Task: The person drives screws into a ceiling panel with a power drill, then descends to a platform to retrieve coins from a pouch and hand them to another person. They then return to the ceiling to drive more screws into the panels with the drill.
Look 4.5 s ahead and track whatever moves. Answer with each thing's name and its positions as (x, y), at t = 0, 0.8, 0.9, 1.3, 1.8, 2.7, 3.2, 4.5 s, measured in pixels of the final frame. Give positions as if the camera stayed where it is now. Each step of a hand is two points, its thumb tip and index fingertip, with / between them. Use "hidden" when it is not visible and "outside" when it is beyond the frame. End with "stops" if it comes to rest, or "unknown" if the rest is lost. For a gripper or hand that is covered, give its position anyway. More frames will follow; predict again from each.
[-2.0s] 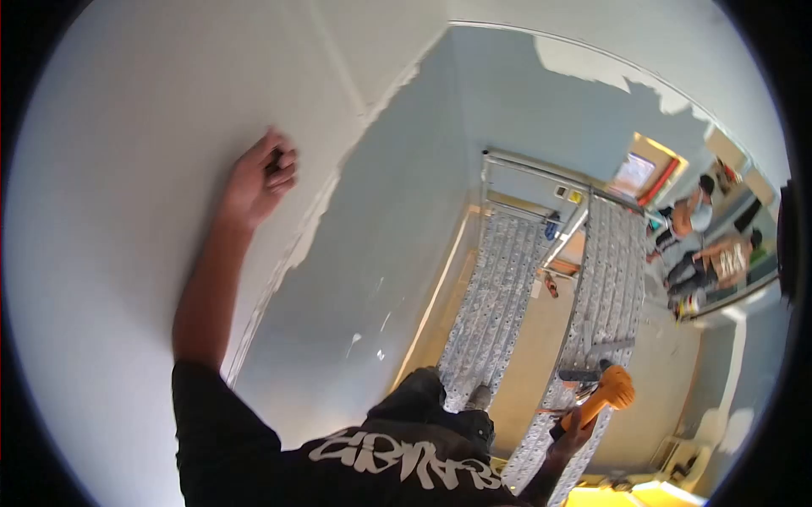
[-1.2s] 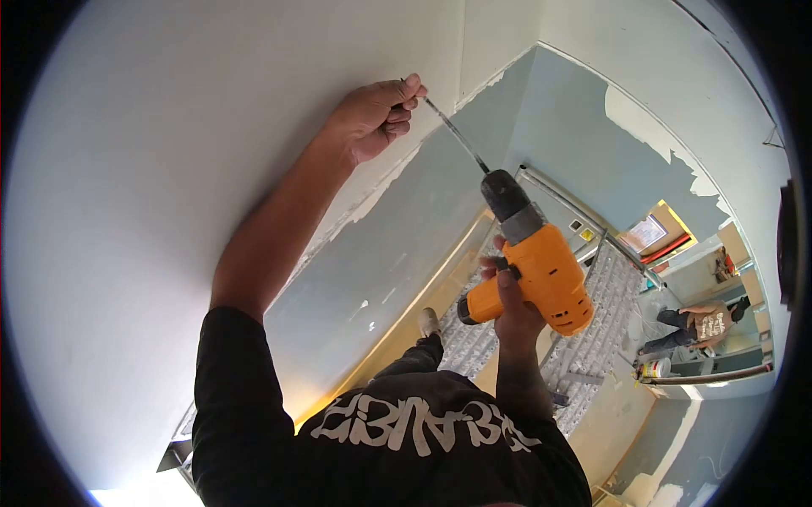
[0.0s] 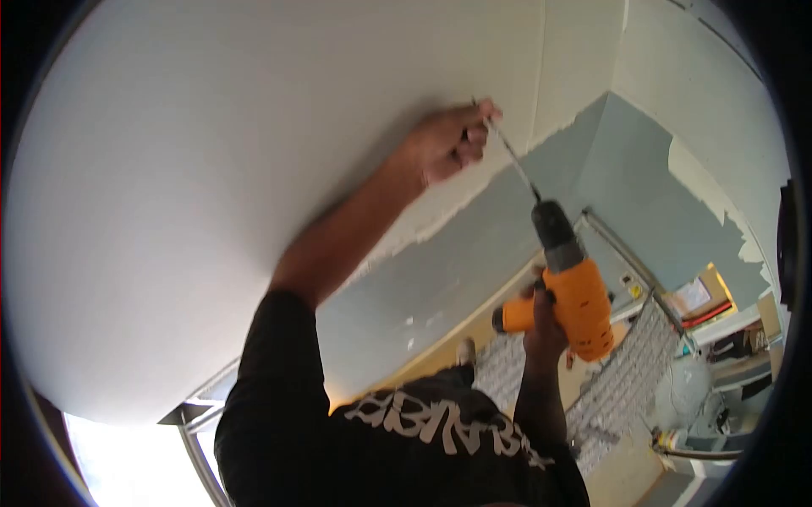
orange cordless drill: (574, 294) (630, 341) (616, 340) (547, 332) (533, 320) (520, 321) (493, 333) (458, 338)
small black screw: (477, 105) (519, 86) (447, 98) (352, 153) (334, 140) (325, 134) (312, 137) (300, 136)
left hand: (485, 99)/(494, 119) (488, 224)/(482, 219) (478, 191)/(470, 189) (469, 175)/(458, 172) (469, 175)/(455, 173) (465, 169)/(454, 168) (463, 170)/(451, 170) (472, 171)/(469, 168)
right hand: (539, 290)/(551, 267) (583, 342)/(597, 313) (557, 338)/(573, 308) (501, 341)/(518, 318) (495, 335)/(509, 310) (473, 343)/(490, 312) (453, 345)/(474, 300) (429, 326)/(449, 266)

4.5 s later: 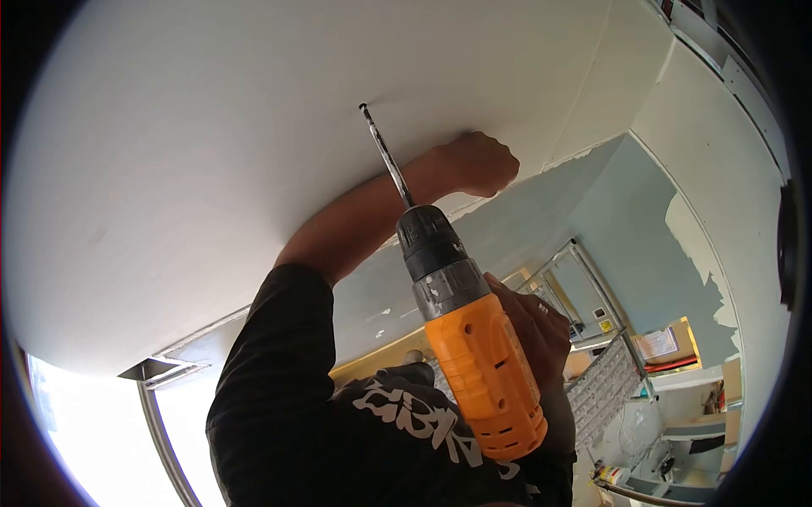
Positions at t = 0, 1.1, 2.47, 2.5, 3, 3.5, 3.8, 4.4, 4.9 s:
orange cordless drill: (475, 349) (511, 483) outside stops
left hand: (497, 183)/(494, 179) (483, 333)/(475, 336) (493, 494)/(491, 492) (491, 497)/(490, 495) outside (413, 506)/(415, 504) (439, 486)/(444, 488) (528, 491)/(554, 470) (523, 489)/(553, 471)
right hand: (457, 336)/(491, 281) (503, 487)/(527, 491) outside outside outside outside outside stops

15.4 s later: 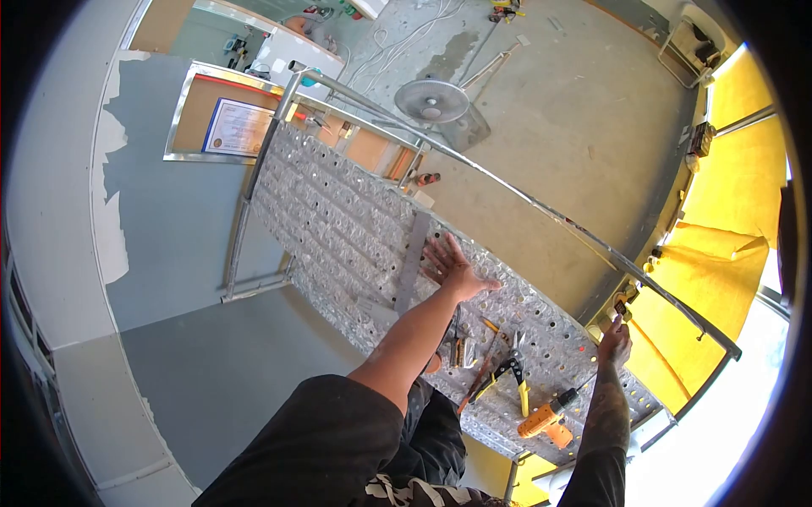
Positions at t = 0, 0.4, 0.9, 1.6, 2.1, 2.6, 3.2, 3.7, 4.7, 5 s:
dark zippered pouch: hidden hidden hidden hidden hidden hidden hidden outside (486, 133) (445, 212)
right hand: (619, 317)/(617, 325) (620, 317)/(616, 328) (621, 316)/(616, 330) (618, 320)/(619, 325) (439, 448)/(445, 444) (415, 449)/(429, 441) (387, 463)/(398, 460) (368, 383)/(384, 374) (511, 133)/(526, 124) (514, 213)/(510, 194)

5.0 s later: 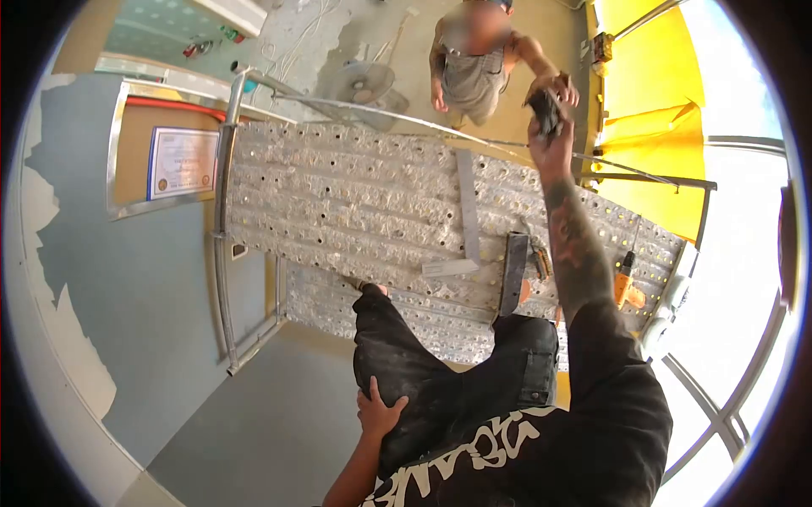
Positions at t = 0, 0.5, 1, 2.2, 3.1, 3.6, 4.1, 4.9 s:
left hand: (407, 399)/(371, 378) (484, 426)/(542, 364) outside outside outside outside outside outside
right hand: (564, 114)/(553, 102) (592, 442)/(554, 385) outside/(539, 496) outside outside outside outside outside

